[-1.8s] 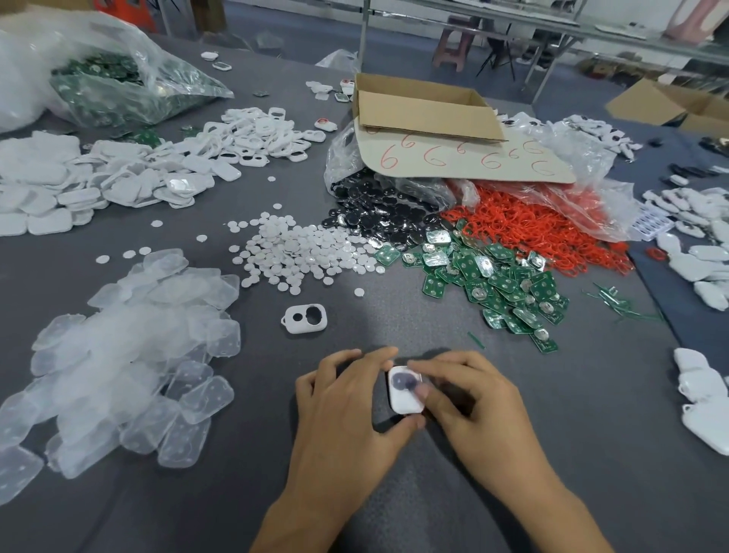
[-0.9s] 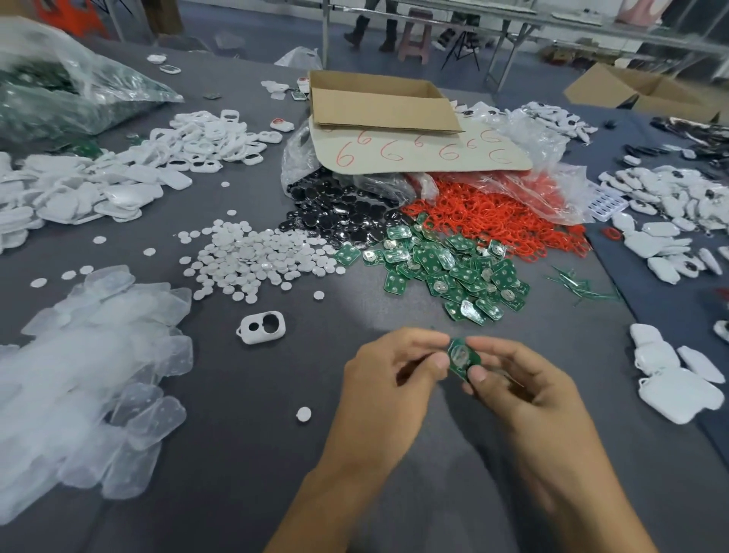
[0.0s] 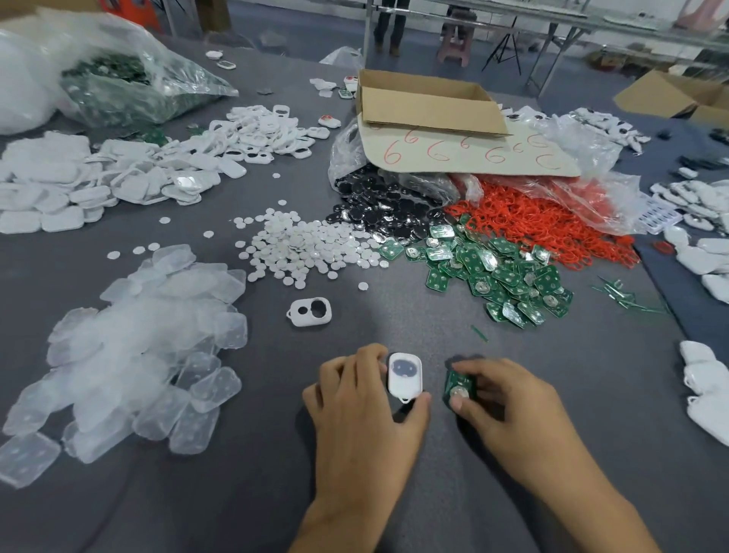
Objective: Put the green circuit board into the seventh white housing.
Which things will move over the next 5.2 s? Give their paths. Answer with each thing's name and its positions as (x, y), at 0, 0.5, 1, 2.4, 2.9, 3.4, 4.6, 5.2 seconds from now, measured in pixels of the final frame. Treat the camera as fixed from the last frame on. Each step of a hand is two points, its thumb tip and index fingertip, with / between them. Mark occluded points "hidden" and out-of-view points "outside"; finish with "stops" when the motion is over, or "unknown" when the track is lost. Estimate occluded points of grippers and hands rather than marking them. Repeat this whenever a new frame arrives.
green circuit board: (459, 389) (451, 388) (403, 376) (402, 375) (403, 375) (404, 375) (406, 377) hidden
left hand: (433, 400)/(393, 360) (432, 400)/(393, 358) (423, 396)/(394, 358) (423, 400)/(395, 360) (425, 399)/(400, 367) (422, 393)/(399, 361) (435, 405)/(391, 342) (174, 200)/(179, 195)
right hand: (451, 402)/(445, 368) (460, 406)/(459, 391) (417, 388)/(410, 380) (411, 383)/(412, 389) (412, 388)/(406, 375) (408, 386)/(404, 371) (418, 375)/(406, 364) (194, 226)/(191, 226)

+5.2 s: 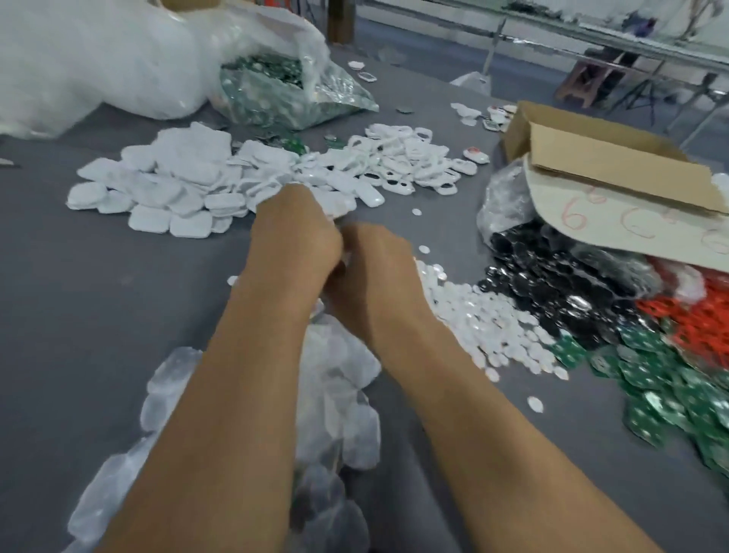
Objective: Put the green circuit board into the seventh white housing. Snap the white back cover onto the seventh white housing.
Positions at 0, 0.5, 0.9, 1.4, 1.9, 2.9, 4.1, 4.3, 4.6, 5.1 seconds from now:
white back cover: hidden (328, 211) (336, 199) outside outside outside outside outside outside outside
left hand: (316, 230)/(320, 223) (322, 220)/(328, 212) (334, 177)/(331, 181) outside/(637, 520) outside outside/(596, 525) outside/(637, 545) outside outside outside
right hand: (335, 271)/(335, 272) (326, 228)/(327, 218) (345, 203)/(343, 173) outside/(627, 484) outside outside outside outside outside outside

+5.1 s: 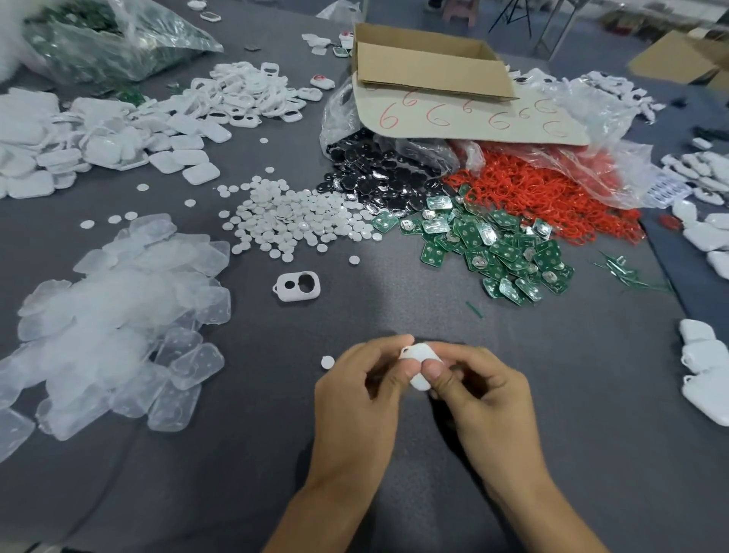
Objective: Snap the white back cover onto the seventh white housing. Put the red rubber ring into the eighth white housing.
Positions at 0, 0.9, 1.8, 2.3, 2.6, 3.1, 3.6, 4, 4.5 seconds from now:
white plastic housing: (419, 366) (416, 380) (413, 382) (412, 393) (453, 378) (691, 377) hidden hidden hidden
white back cover: (420, 364) (416, 376) (414, 378) (412, 387) (451, 373) (688, 378) hidden hidden hidden
white plastic housing: (297, 286) (297, 286) (297, 286) (297, 286) (297, 286) (297, 286) (300, 287) (341, 302) (380, 360)
left hand: (411, 366)/(414, 343) (387, 385)/(412, 365) (404, 388)/(419, 387) (412, 390)/(417, 374) (455, 377)/(457, 336) (677, 402)/(689, 373) (281, 287)/(285, 253) (328, 315)/(326, 297) (388, 383)/(390, 389)
right hand: (424, 363)/(422, 346) (423, 382)/(418, 374) (422, 390)/(431, 393) (421, 392)/(423, 392) (469, 379)/(466, 375) (706, 393)/(697, 381) (333, 308)/(319, 262) (362, 323)/(340, 280) (397, 369)/(382, 345)

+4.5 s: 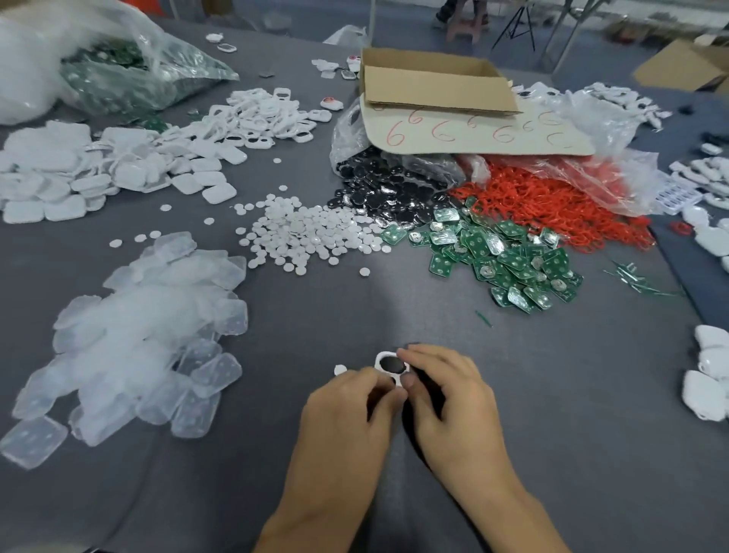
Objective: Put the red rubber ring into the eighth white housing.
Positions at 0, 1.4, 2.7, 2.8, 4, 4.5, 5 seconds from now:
red rubber ring: hidden (490, 183) (411, 368) (405, 370) (398, 395) (398, 373) (392, 378)
left hand: (400, 391)/(402, 396) (483, 184)/(482, 187) (409, 378)/(407, 366) (412, 385)/(409, 370) (396, 399)/(397, 409) (392, 364)/(397, 369) (386, 358)/(385, 357)
right hand: (408, 377)/(393, 353) (497, 186)/(492, 171) (424, 371)/(421, 354) (420, 373)/(416, 352) (410, 406)/(400, 393) (405, 373)/(386, 354) (392, 389)/(386, 368)

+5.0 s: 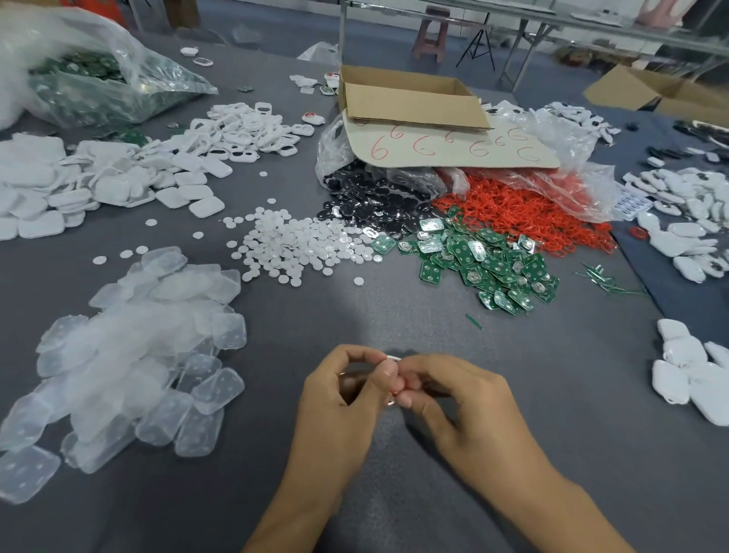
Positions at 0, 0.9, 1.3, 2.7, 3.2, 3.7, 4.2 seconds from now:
white plastic housing: (392, 380) (391, 379) (390, 380) (392, 377) (394, 376) (399, 376) (398, 365)
red rubber ring: (398, 382) (391, 366) (389, 364) (393, 367) (393, 365) (397, 364) (392, 357)
left hand: (391, 363)/(389, 362) (408, 393)/(386, 370) (406, 389)/(386, 373) (400, 394)/(379, 384) (406, 394)/(379, 386) (394, 382)/(382, 404) (388, 283)/(392, 269)
right hand: (398, 393)/(393, 372) (397, 377)/(384, 365) (395, 382)/(391, 367) (390, 366)/(393, 359) (389, 363)/(397, 364) (399, 379)/(392, 362) (408, 269)/(395, 253)

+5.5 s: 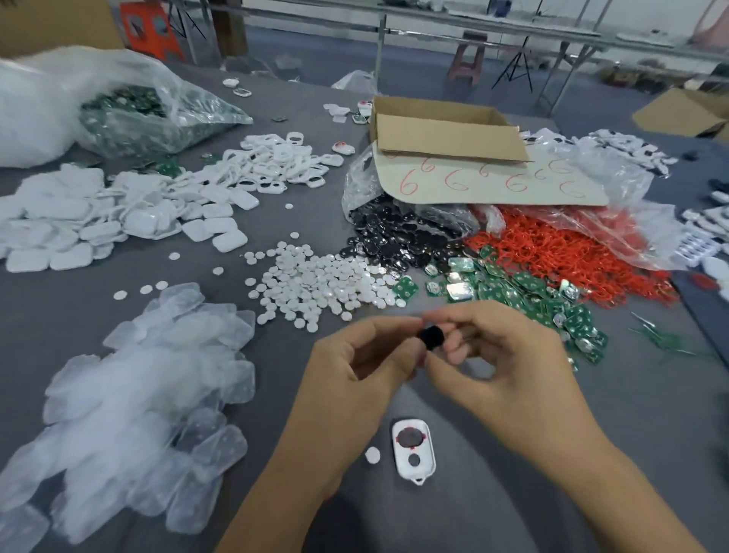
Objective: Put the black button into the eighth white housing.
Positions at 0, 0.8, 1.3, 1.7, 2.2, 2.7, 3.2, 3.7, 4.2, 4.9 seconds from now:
black button: (431, 336) (485, 449) (410, 438) (405, 441) stops
small white round button: (372, 455) (372, 455) (372, 455) (372, 455) (372, 455) (403, 470) (438, 462) (442, 466) (412, 463) hidden
left hand: (415, 348)/(426, 326) (465, 477)/(456, 441) (431, 479)/(384, 392) (424, 478)/(395, 399) (379, 482)/(369, 415) (392, 468)/(399, 475) (418, 468)/(406, 431) (426, 501)/(399, 406) (426, 497)/(399, 407) (422, 496)/(398, 423)
right hand: (423, 362)/(423, 320) (499, 476)/(465, 432) (418, 435)/(406, 424) (410, 446)/(413, 448) (404, 441)/(409, 437) (408, 477)/(400, 475) (440, 462)/(430, 457) (444, 473)/(442, 473) (424, 465)/(408, 470) (421, 460)/(428, 460)

